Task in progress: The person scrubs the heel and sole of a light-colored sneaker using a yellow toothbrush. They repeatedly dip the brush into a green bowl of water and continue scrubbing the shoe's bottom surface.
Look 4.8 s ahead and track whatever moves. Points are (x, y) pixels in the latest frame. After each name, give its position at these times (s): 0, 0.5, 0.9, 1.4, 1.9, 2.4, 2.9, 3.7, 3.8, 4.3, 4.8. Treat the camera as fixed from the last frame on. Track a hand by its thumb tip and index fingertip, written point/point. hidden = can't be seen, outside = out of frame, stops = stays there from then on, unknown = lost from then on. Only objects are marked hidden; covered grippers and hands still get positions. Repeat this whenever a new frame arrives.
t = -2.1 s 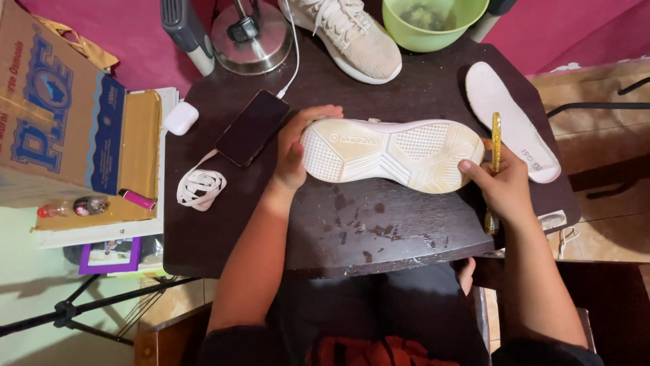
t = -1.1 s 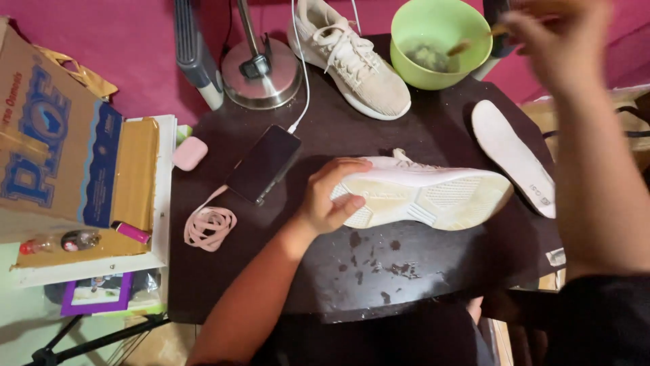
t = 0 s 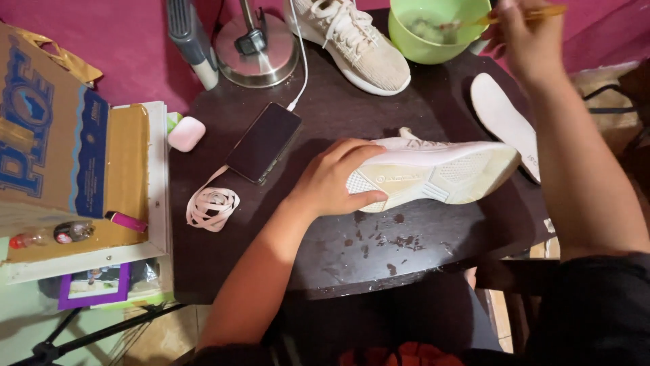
light-colored unlaced sneaker: (431, 173) (431, 162) (437, 160) (441, 154) (424, 155) (389, 106) (393, 103) (391, 105) stops
yellow toothbrush: (496, 19) (486, 33) (530, 56) (538, 71) (539, 46) (464, 120) (463, 138) (431, 148) (438, 145) (429, 149) (433, 141)
left hand: (384, 196)/(382, 151) (377, 157)/(369, 139) (372, 224)/(382, 132) (376, 206)/(381, 131) (367, 204)/(366, 133) (361, 161)/(325, 103) (367, 163)/(337, 104) (375, 165)/(338, 99) (376, 166)/(337, 100) (378, 167)/(339, 101) (381, 175)/(343, 103)
right hand: outside/(491, 20) (496, 20)/(482, 33) (509, 40)/(497, 52) (525, 43)/(509, 68) (588, 56)/(510, 38) (503, 159)/(470, 131) (475, 145)/(459, 138) (440, 154)/(436, 162) (445, 148)/(443, 157) (435, 154)/(435, 159) (439, 145)/(431, 148)

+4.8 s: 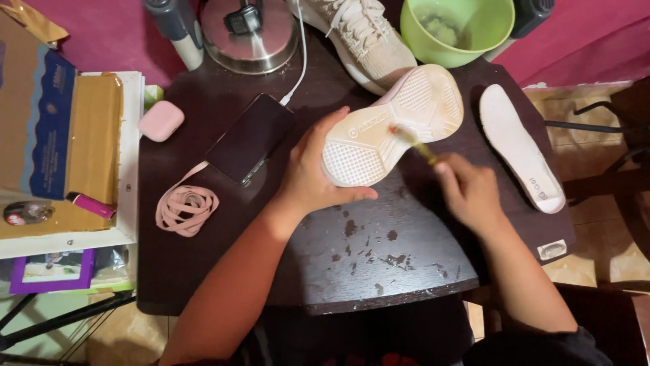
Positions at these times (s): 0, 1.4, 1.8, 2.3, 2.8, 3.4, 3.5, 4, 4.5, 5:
light-colored unlaced sneaker: (392, 124) (402, 144) (406, 150) (410, 152) (403, 149) (400, 153) (397, 149) (406, 166) (413, 174) (413, 176)
yellow toothbrush: (434, 161) (416, 190) (444, 157) (446, 157) (432, 155) (422, 190) (450, 158) (459, 157) (447, 162) (448, 159)
left hand: (376, 199)/(342, 114) (385, 221)/(371, 138) (391, 225)/(377, 146) (393, 228)/(384, 153) (389, 223)/(375, 138) (381, 218)/(369, 136) (380, 213)/(365, 132) (381, 224)/(372, 143) (386, 235)/(381, 151) (391, 242)/(386, 158)
right hand: (441, 166)/(431, 167) (410, 191)/(421, 176) (449, 151)/(468, 157) (454, 152)/(465, 158) (435, 155)/(434, 149) (437, 179)/(420, 180) (461, 154)/(455, 153) (473, 154)/(467, 151) (460, 164)/(456, 164) (474, 168)/(475, 165)

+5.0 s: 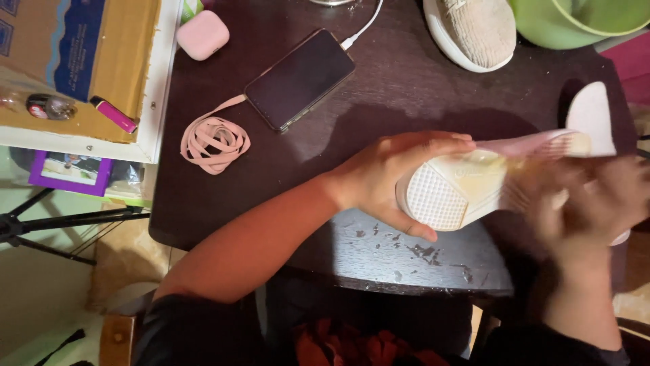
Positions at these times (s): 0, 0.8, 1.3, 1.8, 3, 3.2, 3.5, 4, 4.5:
light-colored unlaced sneaker: (490, 176) (488, 179) (479, 176) (479, 180) (487, 189) (489, 186) (493, 190) stops
yellow toothbrush: (528, 164) (530, 165) (528, 181) (536, 182) (496, 222) (518, 204) (486, 222) (496, 210) (496, 199)
left hand: (436, 241)/(465, 146) (438, 231)/(463, 137) (434, 229)/(459, 134) (417, 242)/(457, 135) (420, 229)/(462, 152) (421, 242)/(463, 148) (431, 233)/(464, 152) (428, 249)/(469, 157) (428, 245)/(470, 156)
right hand: (561, 183)/(559, 179) (550, 172)/(538, 159) (541, 179)/(537, 176) (552, 176)/(549, 173) (483, 207)/(491, 223) (518, 232)/(613, 227) (475, 212)/(481, 216) (492, 209)/(493, 214) (511, 212)/(493, 210)

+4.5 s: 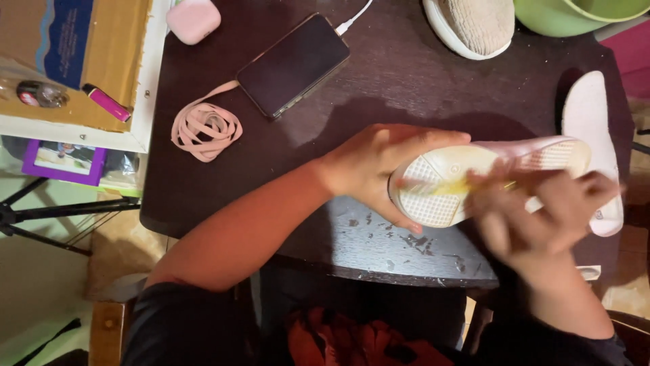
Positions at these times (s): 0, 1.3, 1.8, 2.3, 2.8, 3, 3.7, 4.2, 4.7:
light-colored unlaced sneaker: (485, 175) (485, 175) (484, 176) (486, 174) (486, 176) (484, 176) (483, 181) (475, 182) (477, 186)
yellow toothbrush: (487, 186) (532, 171) (535, 154) (517, 183) (504, 201) (500, 197) (529, 176) (499, 201) (528, 151)
left hand: (419, 233)/(459, 142) (419, 233)/(461, 136) (418, 228)/(460, 130) (417, 231)/(458, 132) (415, 231)/(459, 135) (416, 230)/(458, 132) (413, 229)/(454, 127) (411, 233)/(456, 132) (414, 231)/(459, 127)
right hand: (502, 200)/(485, 198) (542, 185)/(538, 194) (565, 157)/(543, 157) (536, 203)/(546, 188) (513, 213)/(518, 207) (510, 198)/(507, 205) (559, 174)/(541, 193) (504, 202)/(504, 202) (529, 144)/(530, 143)

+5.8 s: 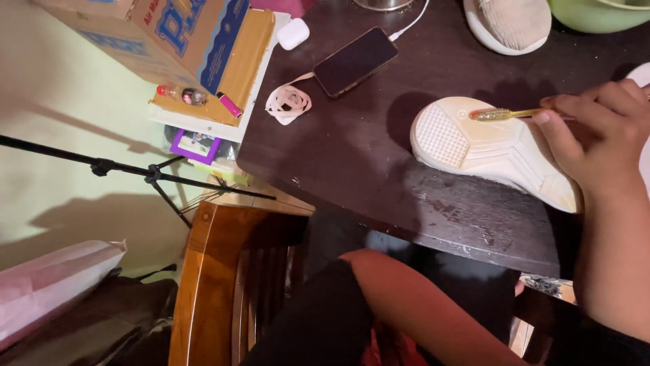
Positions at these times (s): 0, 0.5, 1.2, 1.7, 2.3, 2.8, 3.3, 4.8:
light-colored unlaced sneaker: (500, 147) (500, 147) (520, 149) (523, 147) (526, 156) (532, 151) (528, 145) (522, 139)
yellow toothbrush: (534, 113) (537, 111) (544, 67) (555, 81) (564, 78) (540, 97) (550, 93) (570, 97)
left hand: (414, 315)/(516, 339) (392, 187)/(428, 170) (436, 164)/(492, 87) (453, 151)/(493, 90) (448, 160)/(483, 103) (449, 156)/(497, 92) (453, 143)/(494, 86) (452, 158)/(477, 147)
right hand: (538, 108)/(546, 104) (532, 107)/(546, 107) (513, 59)/(556, 68) (526, 69)/(567, 81) (508, 77)/(534, 75) (496, 106)/(522, 105) (506, 102)/(534, 104) unknown

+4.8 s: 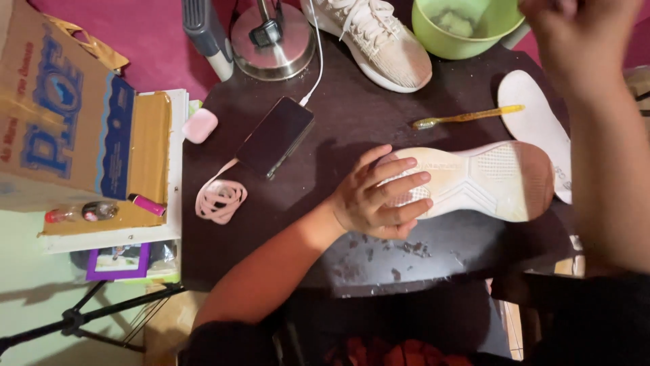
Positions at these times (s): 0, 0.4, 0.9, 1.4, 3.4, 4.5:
light-colored unlaced sneaker: (463, 181) (483, 203) (485, 234) (485, 234) (485, 234) (491, 232)
yellow toothbrush: (469, 117) (469, 117) (469, 117) (469, 117) (469, 117) (486, 94)
left hand: (413, 220)/(432, 206) (435, 256)/(443, 236) (448, 351)/(429, 301) outside unknown

